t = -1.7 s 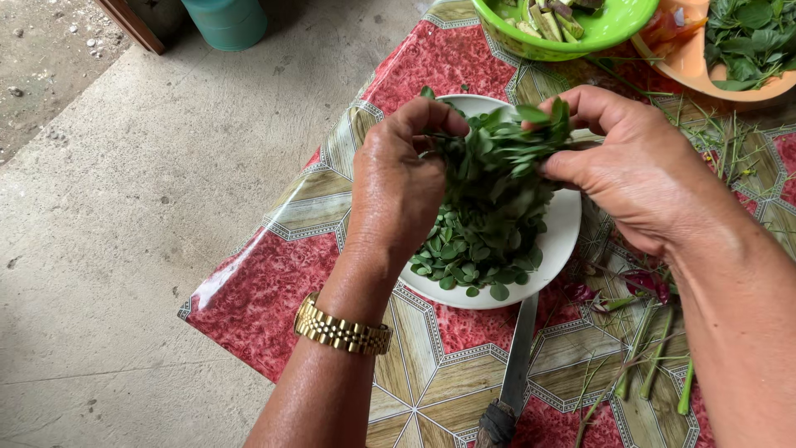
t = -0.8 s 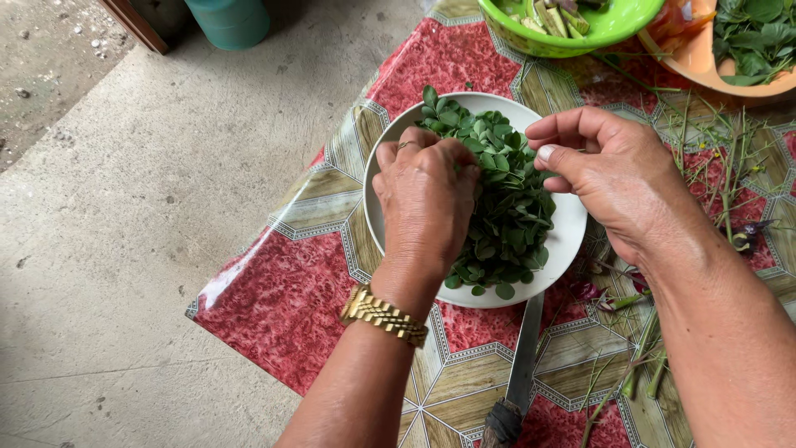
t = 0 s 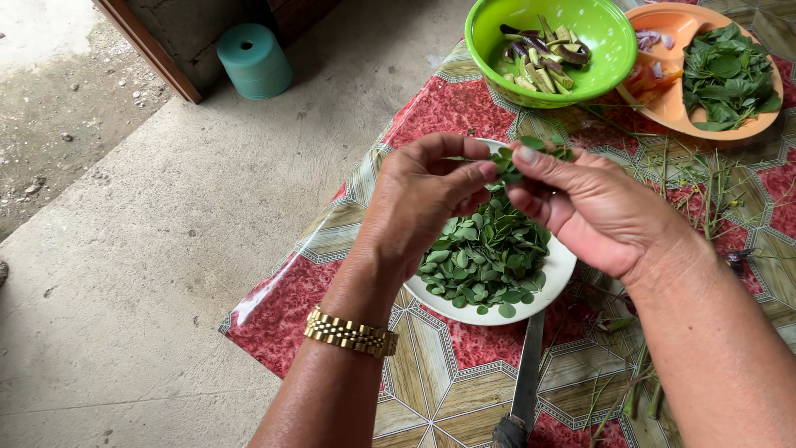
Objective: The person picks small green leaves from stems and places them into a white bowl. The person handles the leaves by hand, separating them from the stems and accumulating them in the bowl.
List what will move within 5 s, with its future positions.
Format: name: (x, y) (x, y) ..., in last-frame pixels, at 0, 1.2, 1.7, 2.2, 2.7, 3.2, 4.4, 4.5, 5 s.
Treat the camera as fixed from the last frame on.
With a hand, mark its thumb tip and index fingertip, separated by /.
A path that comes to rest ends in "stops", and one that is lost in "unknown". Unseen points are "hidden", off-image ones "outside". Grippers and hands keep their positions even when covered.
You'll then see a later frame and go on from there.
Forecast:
small leafy sprig: (512, 162) (527, 154) (546, 143) (540, 145) (512, 158) (523, 146) (507, 157) (509, 157) hidden
left hand: (489, 159)/(490, 155) (466, 155)/(465, 158) (476, 185)/(472, 182) (478, 176)/(472, 174) (475, 176)/(471, 171) (514, 152)/(502, 153) (493, 154)/(490, 165) (489, 156)/(484, 166) (479, 149)/(476, 162)
right hand: (531, 153)/(520, 150) (540, 157)/(539, 154) (551, 145)/(544, 138) (560, 124)/(536, 120) (551, 135)/(515, 122) (536, 144)/(523, 141) (526, 157)/(519, 154) (530, 159)/(523, 154) (504, 165)/(489, 130)

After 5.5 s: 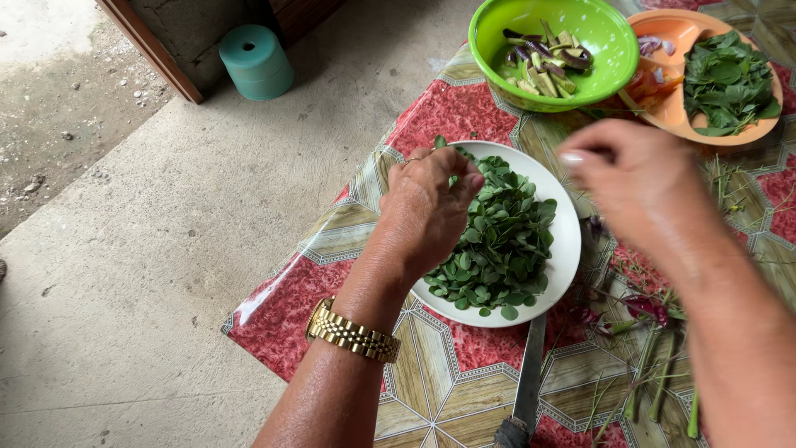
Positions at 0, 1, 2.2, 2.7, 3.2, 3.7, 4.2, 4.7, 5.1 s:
small leafy sprig: hidden hidden (516, 157) (504, 168) (481, 181) (492, 201) hidden hidden hidden
left hand: (485, 175)/(474, 180) (473, 179)/(474, 165) (498, 171)/(491, 177) (480, 179)/(475, 182) (471, 181)/(464, 190) (482, 202)/(471, 207) (481, 202)/(466, 215) (456, 202)/(442, 150) (462, 212)/(472, 176)
right hand: (569, 160)/(564, 155) (540, 171)/(537, 174) (523, 169)/(512, 170) (539, 163)/(533, 169) (504, 191)/(490, 161) (510, 196)/(500, 206) (632, 179)/(660, 145) (493, 226)/(522, 159) (496, 227)/(489, 196)

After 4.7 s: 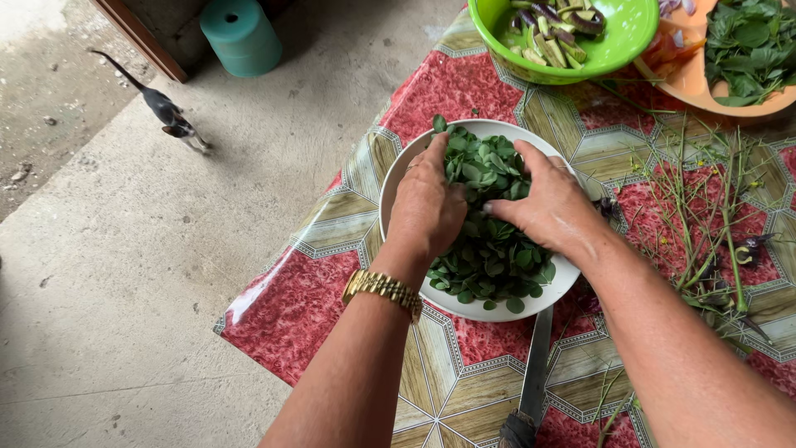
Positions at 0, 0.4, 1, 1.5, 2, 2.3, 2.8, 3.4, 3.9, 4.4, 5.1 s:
pile of small green leaves: (490, 214) (490, 214) (494, 225) (494, 218) (495, 218) (485, 258) stops
small leafy sprig: hidden hidden hidden hidden hidden hidden hidden (507, 137) (525, 145) (520, 154) (532, 153)
left hand: (454, 188)/(439, 134) (461, 199)/(471, 160) (437, 190)/(470, 152) (467, 240)/(487, 199) (464, 168)/(472, 164) (448, 185)/(468, 179) (445, 198)/(448, 181) (506, 159)/(506, 155) (505, 177)/(500, 164) (481, 178)/(468, 159) (462, 172)/(447, 145)
right hand: (494, 211)/(524, 139) (497, 213)/(490, 181) (546, 184)/(532, 138) (533, 196)/(540, 166) (549, 159)/(542, 133) (568, 170)/(547, 143) (475, 201)/(491, 198) (510, 187)/(498, 180) (526, 154)/(513, 158) (511, 175)/(497, 171) (550, 149)/(546, 153)

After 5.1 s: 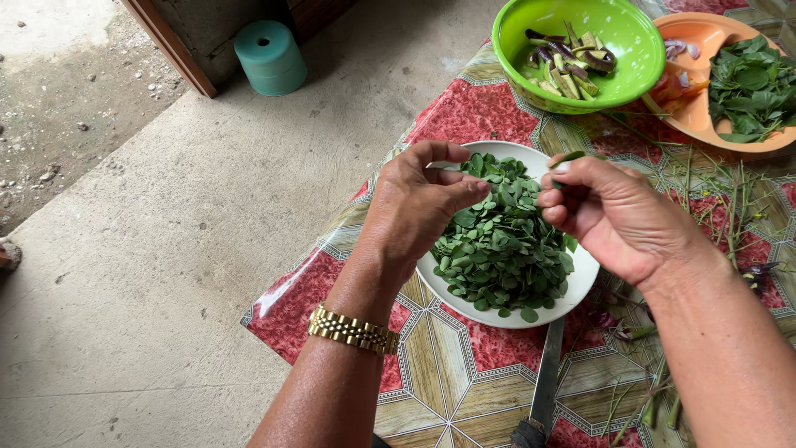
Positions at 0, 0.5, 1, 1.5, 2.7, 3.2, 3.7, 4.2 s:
small leafy sprig: (547, 172) (527, 183) (508, 193) hidden hidden hidden hidden hidden
small leafy sprig: hidden hidden hidden hidden (546, 169) (535, 166) (519, 167) (526, 195)
left hand: (483, 185)/(469, 160) (505, 177)/(487, 155) (503, 193)/(485, 160) (503, 189)/(500, 176) (538, 166)/(527, 168) (533, 165)/(522, 169) (511, 163)/(501, 171) (512, 201)/(500, 211)
right hand: (564, 170)/(559, 174) (527, 172)/(504, 154) (524, 193)/(513, 196) (656, 191)/(678, 163) (561, 176)/(549, 163) (557, 164)/(541, 162) (552, 172)/(539, 156) (539, 190)/(535, 201)

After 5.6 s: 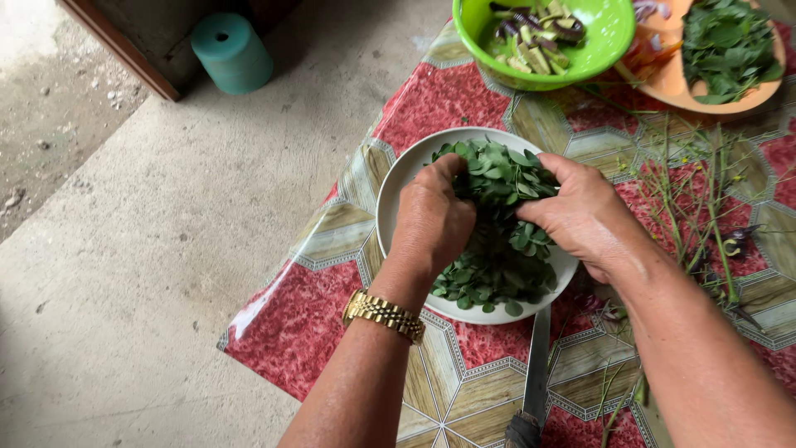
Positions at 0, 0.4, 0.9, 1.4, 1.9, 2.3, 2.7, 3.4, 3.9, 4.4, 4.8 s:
pile of small green leaves: (495, 212) (491, 204) (456, 242) (457, 222) (459, 232) (477, 256) stops
small leafy sprig: hidden hidden hidden hidden hidden (472, 162) (487, 134) (512, 141) (516, 146) (501, 124) (490, 142)
left hand: (459, 199)/(469, 165) (451, 170)/(467, 133) (437, 185)/(440, 175) (441, 233)/(440, 207) (455, 176)/(449, 177) (461, 148)/(474, 158) (459, 113)/(474, 117) (467, 133)/(477, 140) (513, 133)/(505, 158) (486, 120)/(487, 134) (467, 132)/(465, 141)
right hand: (515, 211)/(509, 176) (526, 182)/(517, 151) (511, 196)/(503, 176) (475, 240)/(488, 188) (506, 208)/(499, 177) (509, 184)/(490, 150) (549, 116)/(502, 125) (550, 140)/(535, 138) (533, 151)/(518, 132) (522, 135)/(499, 129) (520, 149)/(514, 145)

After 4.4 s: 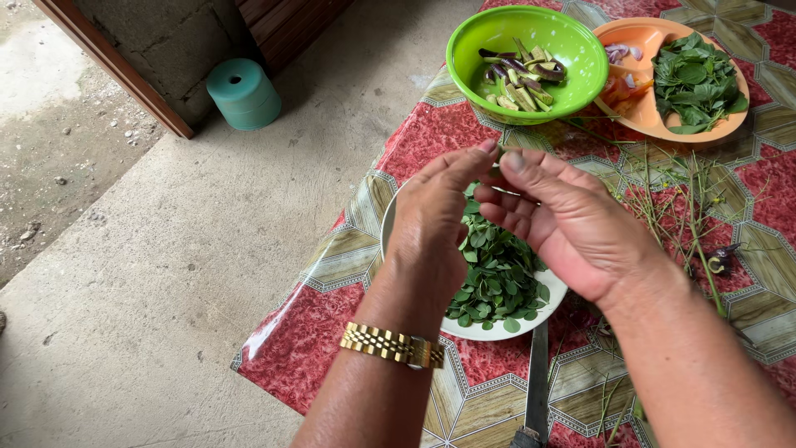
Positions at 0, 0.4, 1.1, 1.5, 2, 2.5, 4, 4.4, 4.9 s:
pile of small green leaves: (495, 264) (495, 264) (495, 264) (495, 264) (478, 232) (489, 244) (504, 240) stops
small leafy sprig: (500, 152) (491, 168) hidden hidden hidden hidden hidden hidden hidden
left hand: (487, 148)/(488, 161) (470, 159)/(467, 167) (475, 158)/(476, 165) (450, 176)/(450, 186) (444, 284)/(446, 224) (469, 230)/(450, 212) (462, 251)/(467, 225) (464, 248)/(470, 226) (525, 197)/(518, 202)
right hand: (520, 162)/(499, 156) (519, 174)/(513, 170) (518, 170)/(508, 184) (591, 194)/(612, 159) (489, 297)/(508, 230) (512, 233)/(515, 202) (502, 235)/(494, 212) (495, 237)/(494, 216) (552, 165)/(544, 167)

